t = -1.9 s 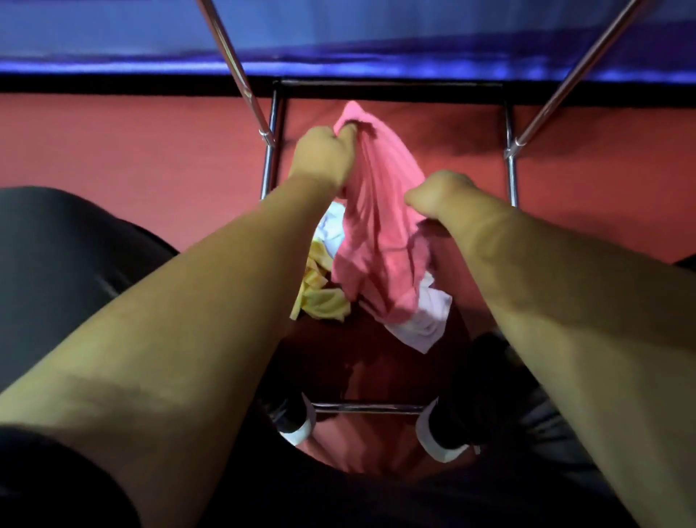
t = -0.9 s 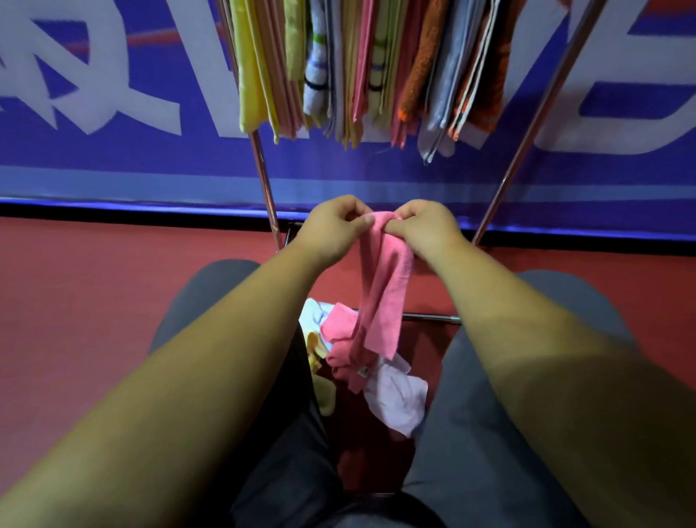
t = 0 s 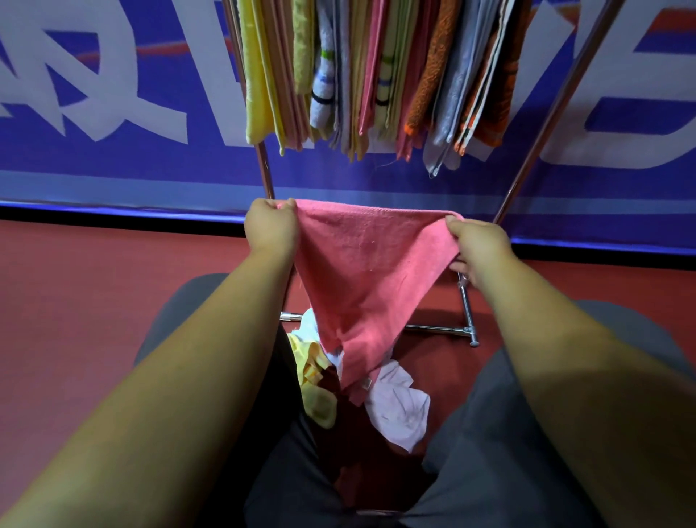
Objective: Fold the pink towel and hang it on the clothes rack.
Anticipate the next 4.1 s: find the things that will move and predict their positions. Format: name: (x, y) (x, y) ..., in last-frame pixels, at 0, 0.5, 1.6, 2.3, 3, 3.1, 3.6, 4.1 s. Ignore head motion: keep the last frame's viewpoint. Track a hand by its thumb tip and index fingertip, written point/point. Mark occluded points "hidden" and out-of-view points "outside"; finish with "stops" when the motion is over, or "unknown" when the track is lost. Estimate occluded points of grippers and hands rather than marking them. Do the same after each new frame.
bright pink towel: (365, 278) (363, 304) (364, 321) (363, 312) (378, 261) (383, 246) (409, 167) (393, 128)
left hand: (287, 197)/(289, 215) (345, 235)/(336, 248) (371, 250)/(370, 243) (352, 232)/(359, 220) (350, 181)/(349, 182) (357, 148)/(358, 147) outside outside
right hand: (444, 222)/(446, 224) (394, 239)/(391, 243) (370, 265)/(358, 268) (365, 240)/(359, 250) (426, 182)/(411, 180) (438, 161)/(424, 158) outside outside

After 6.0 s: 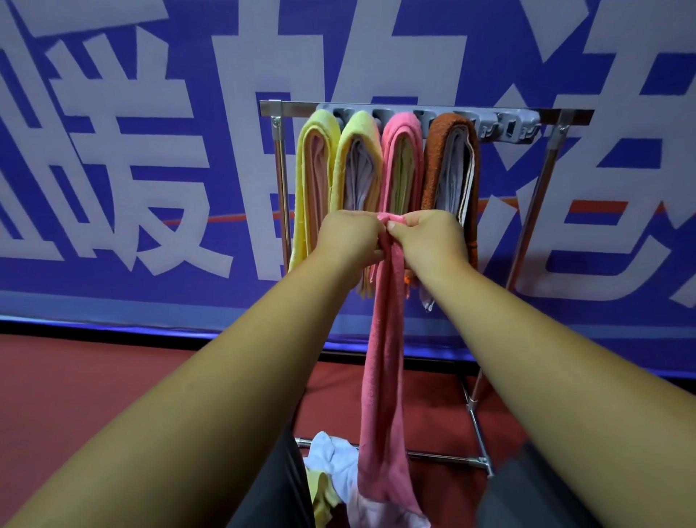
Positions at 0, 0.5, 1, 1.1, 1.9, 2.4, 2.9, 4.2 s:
bright pink towel: (384, 370) (377, 351) (387, 313) (392, 308) (412, 329) (398, 350) (393, 384) (406, 330)
right hand: (386, 219)/(386, 236) (390, 245)/(378, 224) (416, 227)/(406, 216) (425, 220)/(415, 207) (453, 241)/(447, 235) (434, 298)/(402, 316) (403, 341)/(394, 334) (406, 348)/(412, 317)

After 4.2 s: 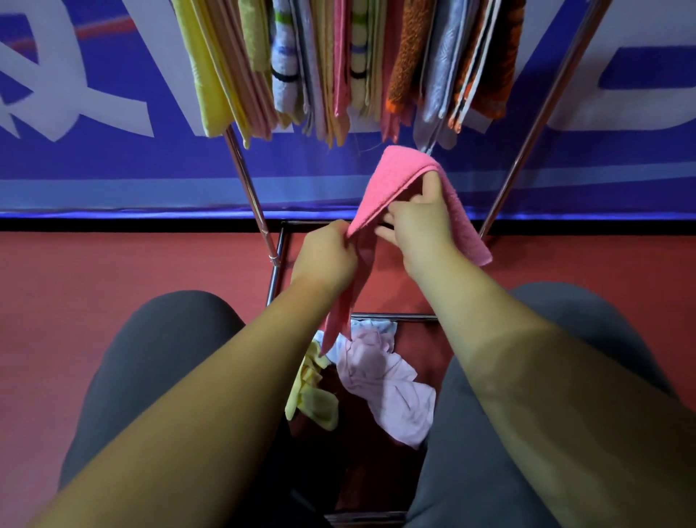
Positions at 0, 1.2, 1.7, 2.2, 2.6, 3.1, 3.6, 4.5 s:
bright pink towel: (391, 191) (373, 203) (360, 206) (361, 198) (363, 237) (385, 170) (471, 144) outside
left hand: (353, 235)/(355, 244) (365, 240)/(355, 234) (358, 230)/(343, 219) (337, 200)/(336, 181) (342, 200)/(343, 178) (364, 173)/(344, 150) outside outside
right hand: (392, 215)/(401, 170) (378, 207)/(383, 187) (372, 201)/(366, 195) (377, 214)/(377, 197) (384, 221)/(381, 216) (408, 149)/(397, 149) outside outside

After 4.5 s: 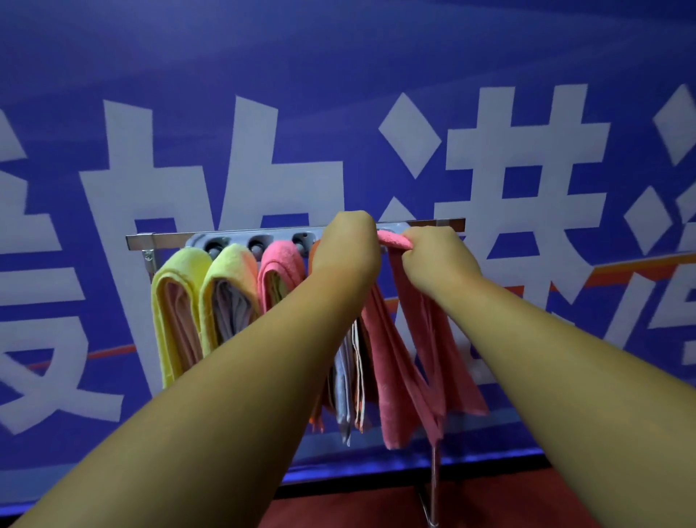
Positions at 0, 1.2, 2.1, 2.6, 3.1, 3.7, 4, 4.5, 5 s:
bright pink towel: (411, 343) (391, 316) (381, 345) (302, 479) stops
left hand: (354, 247)/(361, 249) (376, 342)/(373, 338) (377, 415)/(366, 406) (343, 517)/outside outside outside outside outside outside
right hand: (418, 251)/(400, 242) (394, 333)/(386, 322) (401, 430)/(402, 430) (372, 499)/(374, 512) outside outside outside outside outside

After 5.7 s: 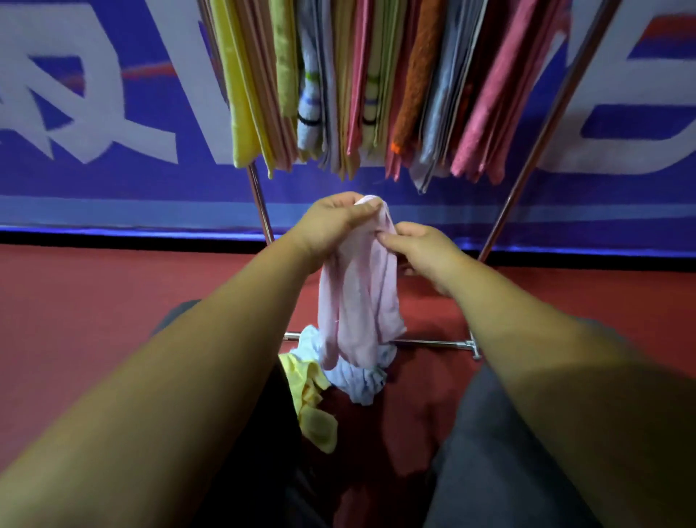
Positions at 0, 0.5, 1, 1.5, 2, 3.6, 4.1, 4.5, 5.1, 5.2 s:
pale pink towel: (360, 285) (363, 293) (397, 294) (382, 305) (387, 294) (384, 281) (382, 300) (386, 307) (382, 314) (384, 314)
left hand: (375, 205)/(377, 215) (347, 213)/(348, 224) (413, 296)/(404, 266) (377, 226)/(385, 230) (396, 268)/(386, 210) (323, 242)/(330, 232) (347, 248)/(359, 234) (375, 248)/(373, 233) (389, 241)/(383, 231) (383, 245)/(385, 231)
right hand: (377, 235)/(382, 244) (394, 226)/(391, 238) (425, 223)/(413, 220) (398, 259)/(375, 212) (406, 224)/(402, 213) (481, 210)/(465, 219) (417, 215)/(412, 232) (395, 229)/(388, 243) (392, 235)/(381, 243) (392, 243)/(382, 249)

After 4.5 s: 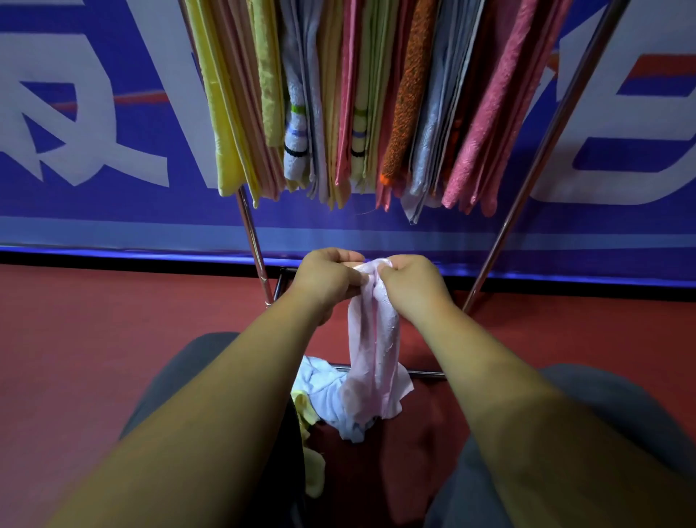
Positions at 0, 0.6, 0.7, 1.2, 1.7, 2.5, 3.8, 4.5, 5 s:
pale pink towel: (375, 343) (371, 350) (372, 349) (372, 343) (373, 320) (387, 278) (372, 221) (361, 191) (365, 196)
left hand: (363, 282)/(362, 266) (378, 274)/(372, 263) (372, 278)/(374, 264) (372, 260)/(358, 249) (354, 265)/(359, 271) (333, 44)/(341, 53) outside outside (387, 117)/(386, 121)
right hand: (384, 262)/(377, 276) (382, 268)/(371, 276) (382, 277)/(371, 282) (378, 263)/(364, 266) (387, 242)/(378, 252) outside outside outside outside

